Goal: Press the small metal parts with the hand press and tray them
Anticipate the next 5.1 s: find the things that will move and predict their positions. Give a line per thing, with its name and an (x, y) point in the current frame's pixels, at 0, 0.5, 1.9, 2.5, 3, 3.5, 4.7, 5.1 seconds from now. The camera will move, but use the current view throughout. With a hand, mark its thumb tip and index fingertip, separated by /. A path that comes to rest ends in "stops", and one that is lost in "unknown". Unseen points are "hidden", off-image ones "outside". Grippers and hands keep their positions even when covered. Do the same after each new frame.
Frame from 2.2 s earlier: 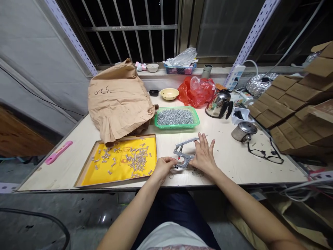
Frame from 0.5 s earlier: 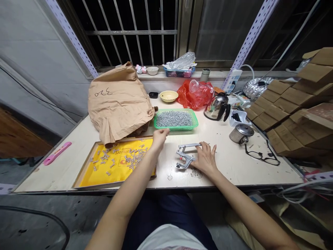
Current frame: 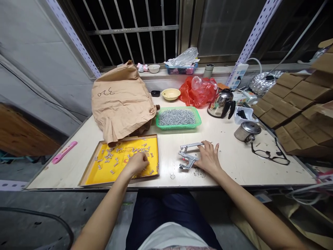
small metal part: hidden (160, 160) (176, 164) (175, 165) (176, 161) (178, 162) hidden hidden
left hand: (147, 162)/(146, 163) (160, 159)/(159, 159) (177, 165)/(175, 166) (174, 166)/(173, 165) (169, 157)/(174, 161) (178, 161)/(177, 163) (150, 166)/(149, 168) unknown
right hand: (190, 158)/(198, 147) (186, 158)/(194, 145) (184, 157)/(194, 142) (183, 158)/(192, 143) (188, 156)/(192, 152) (187, 155)/(194, 143) (188, 159)/(195, 148) (186, 159)/(193, 146)

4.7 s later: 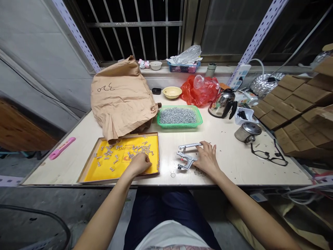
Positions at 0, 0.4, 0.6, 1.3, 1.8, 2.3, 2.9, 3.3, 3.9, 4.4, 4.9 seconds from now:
small metal part: hidden hidden (174, 160) (177, 162) (177, 163) (177, 160) (177, 130) hidden hidden hidden hidden
small metal part: hidden hidden hidden hidden hidden hidden hidden hidden (157, 152) (179, 163) (179, 164)
right hand: (189, 158)/(196, 147) (187, 157)/(194, 145) (186, 156)/(194, 142) (186, 156)/(194, 141) (186, 157)/(194, 142) (189, 156)/(193, 154) (189, 154)/(199, 146) (188, 156)/(197, 147) (186, 158)/(195, 147) stops

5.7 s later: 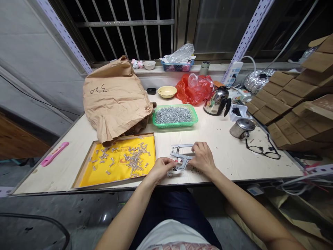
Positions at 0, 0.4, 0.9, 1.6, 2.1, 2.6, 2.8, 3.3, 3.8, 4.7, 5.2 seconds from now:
gray metal hand press: (183, 157) (184, 154) (187, 152) (185, 156) (183, 156) (183, 154) (183, 154) (183, 156) (182, 155) (190, 153) (190, 155)
small metal part: (176, 162) (177, 159) (174, 150) hidden hidden hidden hidden hidden hidden hidden hidden
small metal part: hidden hidden hidden hidden (154, 153) (175, 160) (175, 160) (176, 162) (175, 159) (172, 127) hidden
left hand: (179, 162)/(177, 166) (178, 157)/(176, 165) (175, 149)/(174, 152) (145, 153)/(144, 155) (156, 155)/(155, 158) (176, 158)/(170, 153) (175, 159)/(170, 150) (177, 163)/(173, 151) (173, 156)/(168, 151) (173, 127)/(173, 129) (147, 128)/(147, 128)
right hand: (186, 156)/(192, 150) (189, 154)/(193, 153) (186, 153)/(196, 143) (185, 157)/(193, 147) (183, 158)/(191, 145) (183, 155)/(190, 141) (183, 155)/(191, 141) (184, 157)/(191, 142) (186, 154)/(191, 152) (189, 154)/(198, 144) (189, 157)/(198, 146)

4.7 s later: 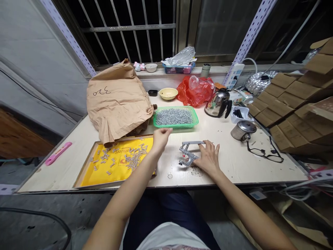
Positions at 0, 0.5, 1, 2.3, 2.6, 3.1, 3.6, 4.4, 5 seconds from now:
gray metal hand press: (189, 155) (190, 157) (188, 159) (185, 159) (184, 159) (184, 157) (182, 156) (183, 157) (181, 159)
left hand: (173, 129)/(173, 131) (147, 130)/(147, 130) (148, 159)/(146, 163) (178, 165)/(176, 168) (178, 167)/(176, 171) (176, 157)/(175, 163) (181, 162)/(178, 166) (158, 124)/(158, 126) (137, 159)/(140, 159)
right hand: (189, 156)/(198, 146) (189, 159)/(198, 148) (187, 160)/(195, 148) (184, 160)/(193, 145) (184, 160)/(192, 145) (189, 158)/(193, 156) (184, 156)/(189, 147) (182, 159)/(190, 148) (180, 162)/(188, 150)

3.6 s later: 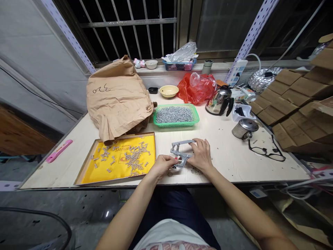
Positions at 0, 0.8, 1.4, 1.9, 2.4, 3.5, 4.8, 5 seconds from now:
small metal part: hidden hidden hidden (166, 157) (175, 163) (174, 160) hidden hidden
left hand: (181, 160)/(178, 164) (158, 122)/(158, 124) (137, 156)/(140, 157) (167, 156)/(166, 159) (174, 164)/(173, 168) (174, 155)/(173, 165) (140, 149)/(139, 152) (135, 154)/(137, 156)
right hand: (185, 154)/(189, 145) (182, 157)/(191, 146) (180, 160)/(188, 148) (181, 158)/(188, 146) (182, 157)/(189, 144) (185, 158)/(190, 155) (182, 156)/(192, 145) (183, 156)/(192, 146)

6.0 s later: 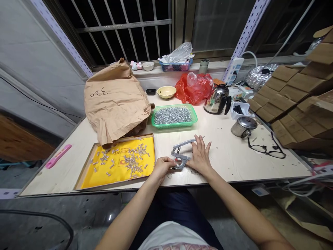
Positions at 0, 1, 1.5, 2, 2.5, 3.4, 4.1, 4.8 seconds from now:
small metal part: hidden hidden hidden hidden hidden (169, 159) (176, 163) (176, 161)
left hand: (178, 164)/(173, 163) (178, 166)/(175, 164) (178, 162)/(176, 167) (173, 129)/(170, 133) (142, 144)/(141, 147) (169, 158)/(168, 161) (178, 162)/(176, 165) (178, 161)/(175, 166)
right hand: (183, 157)/(190, 144) (184, 156)/(189, 147) (187, 155)/(191, 155) (183, 154)/(193, 144) (182, 157)/(191, 145) (182, 157)/(190, 145) (183, 156)/(191, 144) (186, 155)/(190, 154)

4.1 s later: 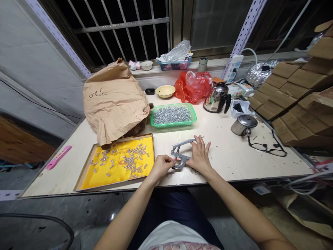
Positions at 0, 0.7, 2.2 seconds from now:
left hand: (177, 162)/(175, 164) (177, 160)/(173, 166) (141, 165)/(139, 165)
right hand: (182, 156)/(190, 143) (186, 155)/(190, 153) (181, 157)/(189, 146)

